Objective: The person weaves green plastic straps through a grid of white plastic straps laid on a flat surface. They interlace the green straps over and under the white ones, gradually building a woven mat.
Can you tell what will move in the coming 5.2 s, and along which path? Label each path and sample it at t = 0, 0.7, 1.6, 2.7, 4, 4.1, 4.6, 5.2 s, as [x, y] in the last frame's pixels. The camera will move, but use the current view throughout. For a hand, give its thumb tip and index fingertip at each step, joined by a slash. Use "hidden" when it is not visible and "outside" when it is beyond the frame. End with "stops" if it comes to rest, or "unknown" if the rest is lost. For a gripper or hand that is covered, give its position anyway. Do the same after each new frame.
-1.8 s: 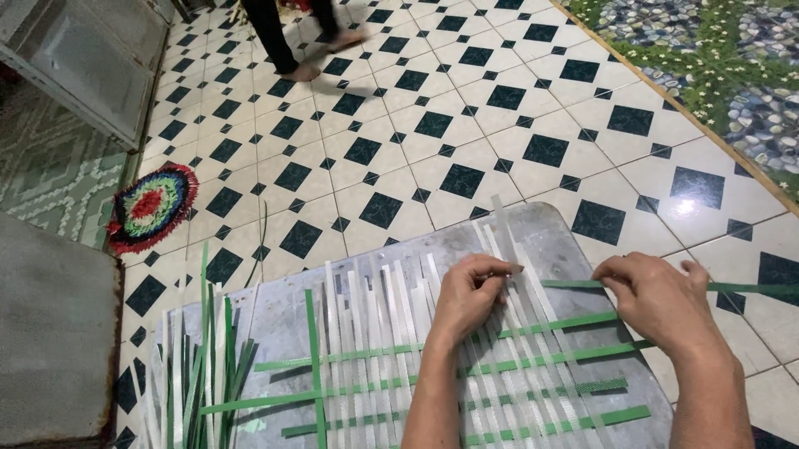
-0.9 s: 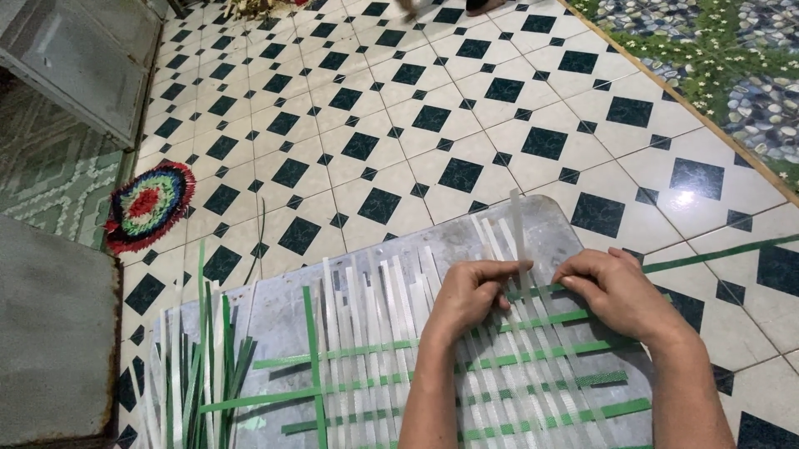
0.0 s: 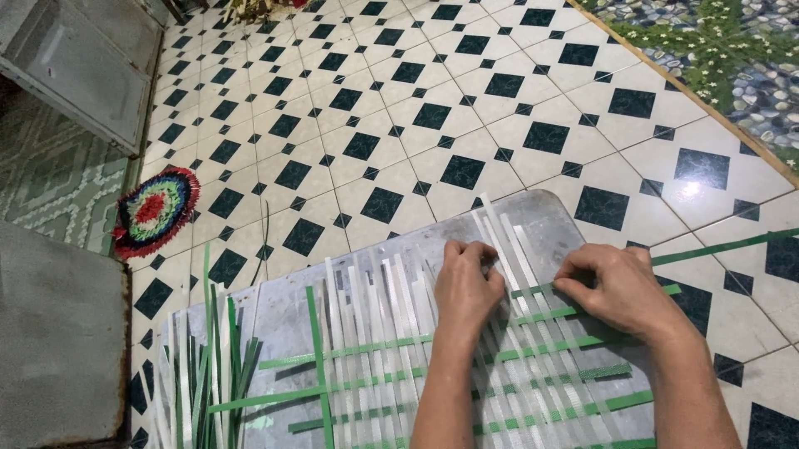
long green plastic strap: [654, 261] [661, 265] [655, 267] [629, 274] [610, 280] [610, 280] [614, 281] [616, 283]

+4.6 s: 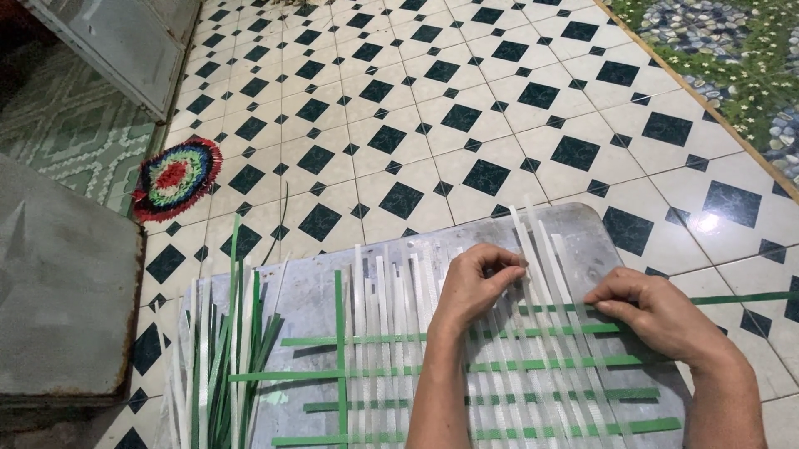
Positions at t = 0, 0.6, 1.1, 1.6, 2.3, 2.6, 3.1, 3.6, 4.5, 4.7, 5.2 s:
left hand: [523, 271]/[523, 266] [519, 283]/[526, 266] [509, 288]/[515, 267] [501, 287]/[515, 279] [514, 286]/[517, 286] [515, 286]/[515, 283] [508, 284]/[520, 280] [509, 286]/[519, 278] [518, 300]/[514, 293] [517, 296]/[520, 290] [521, 280]/[515, 255]
right hand: [599, 306]/[583, 310] [600, 308]/[585, 314] [601, 308]/[587, 315] [600, 308]/[585, 313] [600, 308]/[587, 314] [595, 307]/[582, 311] [586, 308]/[580, 307] [596, 306]/[581, 301] [604, 302]/[604, 308] [605, 301]/[599, 306] [596, 304]/[594, 305]

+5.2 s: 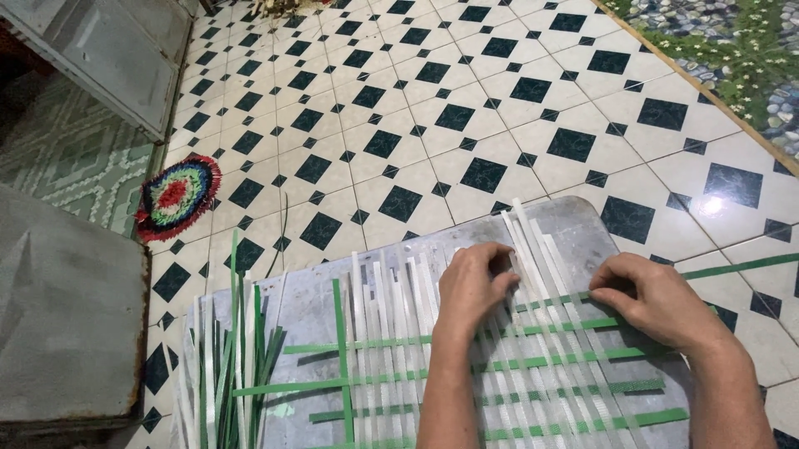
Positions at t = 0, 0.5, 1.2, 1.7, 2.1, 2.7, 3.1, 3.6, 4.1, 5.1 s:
left hand: [517, 276]/[510, 252] [524, 280]/[503, 272] [517, 296]/[506, 294] [518, 292]/[507, 288] [516, 289]/[507, 286] [517, 282]/[514, 271] [514, 282]/[518, 272] [516, 284]/[520, 272] [506, 288]/[518, 268] [513, 302]/[517, 268]
right hand: [593, 296]/[592, 297] [592, 295]/[593, 299] [591, 297]/[592, 299] [591, 297]/[592, 300] [593, 297]/[592, 298] [589, 296]/[593, 297] [598, 289]/[615, 295] stops

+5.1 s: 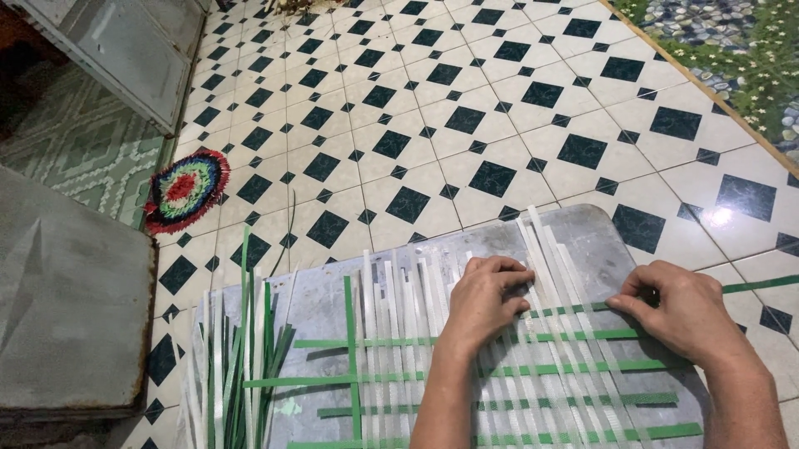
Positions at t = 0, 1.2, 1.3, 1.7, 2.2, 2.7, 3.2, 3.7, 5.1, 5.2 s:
left hand: [529, 307]/[533, 274] [520, 319]/[515, 312] [517, 319]/[512, 313] [514, 317]/[513, 317] [519, 316]/[513, 311] [508, 311]/[514, 303] [506, 305]/[522, 308] [483, 316]/[520, 295] [506, 300]/[496, 277] [507, 298]/[501, 278]
right hand: [610, 302]/[628, 303] [611, 303]/[634, 313] [610, 303]/[632, 311] [605, 305]/[629, 306] [607, 300]/[650, 302] [610, 301]/[654, 307] [612, 300]/[654, 310] [606, 304]/[648, 308] [616, 303]/[639, 311] [615, 302]/[640, 312]

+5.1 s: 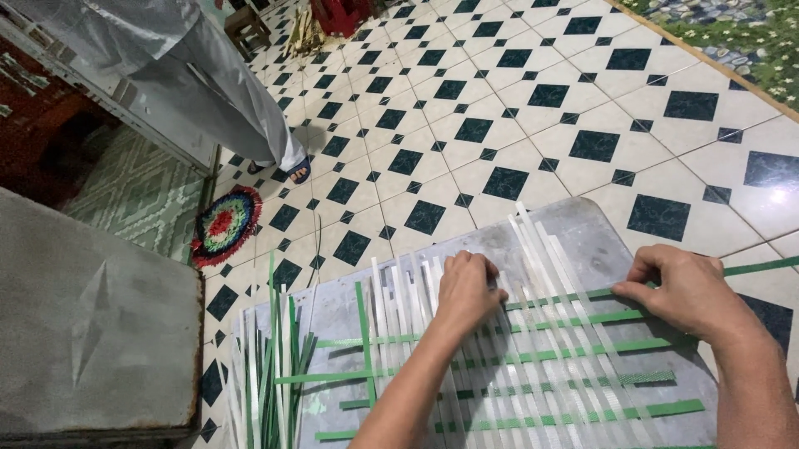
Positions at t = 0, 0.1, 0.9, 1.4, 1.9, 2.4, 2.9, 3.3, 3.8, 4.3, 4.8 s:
long green plastic strap: [652, 286] [652, 284] [654, 287] [655, 291] [652, 286] [630, 284] [637, 285] stops
left hand: [504, 293]/[493, 272] [502, 290]/[496, 273] [499, 286]/[501, 272] [491, 293]/[492, 286] [491, 288]/[499, 275] [466, 290]/[482, 258] [474, 300]/[481, 284] [488, 299]/[482, 284] [482, 282]/[480, 285] [482, 292]/[486, 282] [482, 294]/[486, 288]
right hand: [612, 288]/[636, 293] [612, 287]/[637, 294] [615, 290]/[639, 297] [617, 290]/[641, 299] [610, 289]/[633, 295] [594, 291]/[612, 294] [602, 291]/[618, 296] stops

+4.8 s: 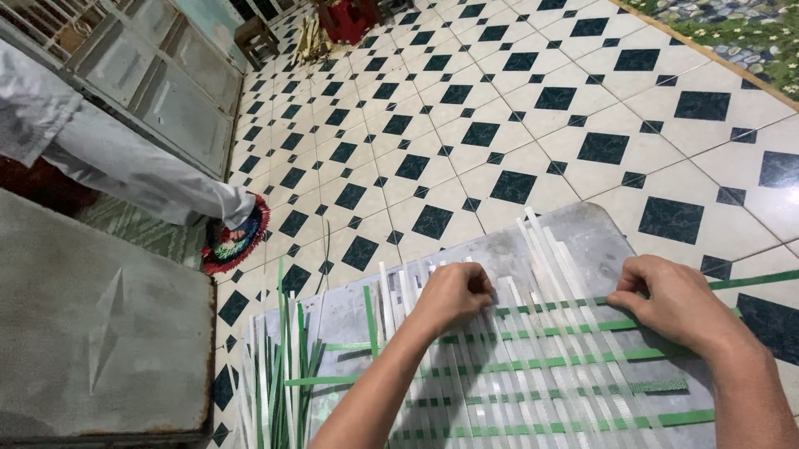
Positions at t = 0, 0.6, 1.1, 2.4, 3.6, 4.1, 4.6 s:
left hand: [487, 302]/[491, 296] [495, 297]/[499, 286] [484, 300]/[493, 278] [482, 318]/[489, 310] [497, 323]/[489, 287] [500, 323]/[489, 295] [497, 318]/[488, 295]
right hand: [610, 299]/[628, 304] [608, 300]/[625, 303] [603, 300]/[619, 306] [612, 300]/[639, 308] [612, 300]/[608, 302] stops

